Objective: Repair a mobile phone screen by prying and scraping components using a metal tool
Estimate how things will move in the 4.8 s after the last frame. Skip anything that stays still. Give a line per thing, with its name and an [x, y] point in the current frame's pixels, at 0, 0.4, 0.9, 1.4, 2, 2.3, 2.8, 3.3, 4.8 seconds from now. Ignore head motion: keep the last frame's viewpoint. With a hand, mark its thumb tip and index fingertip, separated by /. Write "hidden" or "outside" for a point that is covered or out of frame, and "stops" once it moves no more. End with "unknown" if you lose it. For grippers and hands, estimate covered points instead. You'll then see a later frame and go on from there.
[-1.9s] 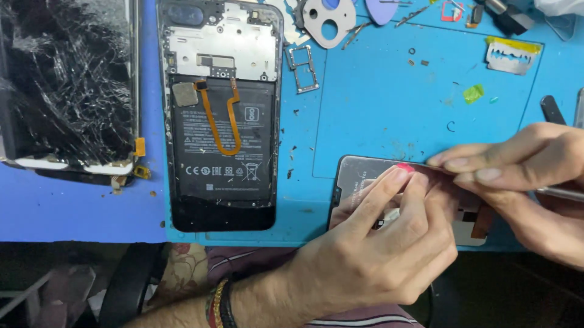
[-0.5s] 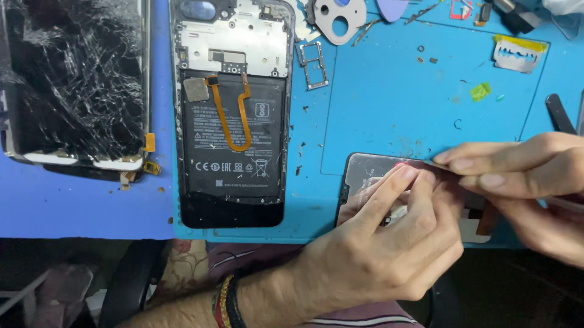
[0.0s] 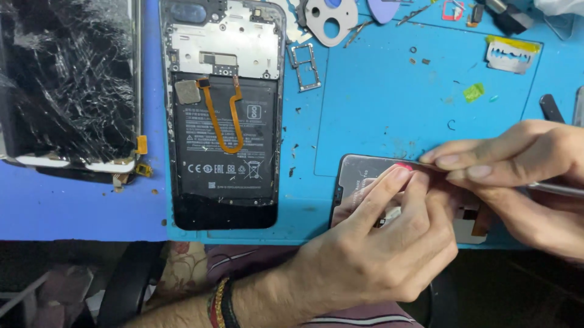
thin metal scraping knife: [537, 186] [547, 186] [536, 184] [538, 186] [536, 185] [532, 184] [562, 181] [520, 181] [529, 178]
right hand: [466, 174]/[441, 167] [465, 169]/[441, 159] [453, 173]/[435, 167] [460, 176]/[434, 164] [457, 172]/[435, 169] [454, 173]/[432, 166] [474, 172]/[448, 160] [460, 176]/[433, 165] [454, 172]/[427, 163]

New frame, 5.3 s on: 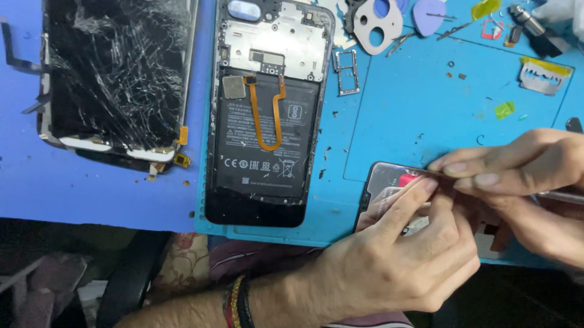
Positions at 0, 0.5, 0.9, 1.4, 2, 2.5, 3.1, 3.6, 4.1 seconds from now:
thin metal scraping knife: [545, 193] [564, 194] [547, 192] [547, 192] [528, 192] [545, 196] [518, 194] [524, 193] [538, 198]
right hand: [464, 181]/[430, 168] [480, 186]/[454, 169] [469, 180]/[442, 172] [462, 179]/[439, 171] [464, 184]/[436, 173] [466, 186]/[440, 173] [464, 180]/[437, 173] [459, 185]/[432, 175] [463, 186]/[435, 175]

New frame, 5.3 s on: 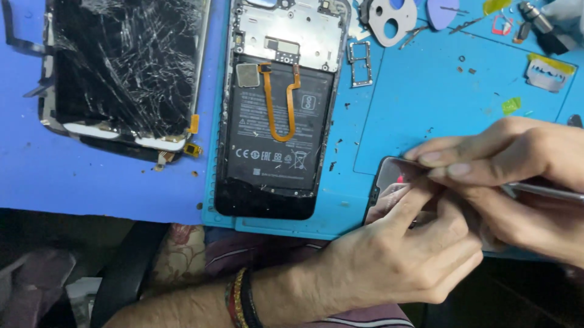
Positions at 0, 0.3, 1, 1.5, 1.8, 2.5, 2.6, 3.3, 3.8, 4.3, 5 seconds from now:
notched phone display panel with reflective back: [439, 205] [440, 205] [444, 202] [450, 208] [458, 217] [472, 235] [469, 237] [495, 239] [514, 250] [470, 221] [552, 286]
thin metal scraping knife: [517, 186] [513, 189] [525, 189] [582, 168] outside outside outside outside outside outside outside
left hand: [466, 243]/[465, 225] [467, 242]/[473, 221] [472, 240]/[472, 220] [467, 233]/[472, 215] [483, 242]/[504, 234] [482, 304]/[469, 294] [478, 309]/[467, 295] outside/[479, 307] [555, 307]/[582, 266] [531, 261]/outside outside
right hand: [458, 172]/[445, 172] [460, 181]/[436, 171] [455, 175]/[437, 172] [517, 155]/[506, 156] outside outside outside outside outside outside outside

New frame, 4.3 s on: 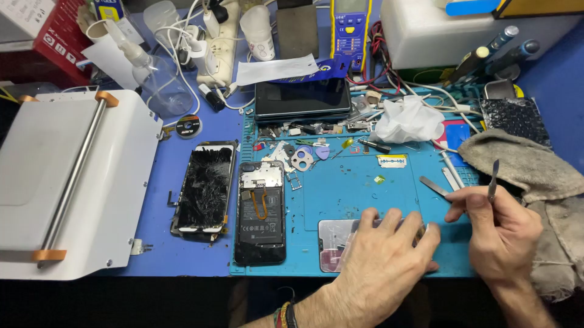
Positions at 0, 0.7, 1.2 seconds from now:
notched phone display panel with reflective back: [375, 246] [389, 255] [368, 281]
thin metal scraping knife: [492, 190] [545, 203] hidden
left hand: [433, 267]/[430, 227] [488, 327]/[470, 232] outside
right hand: [476, 189]/[452, 193] [527, 197]/[490, 201] [520, 245]/[497, 225]

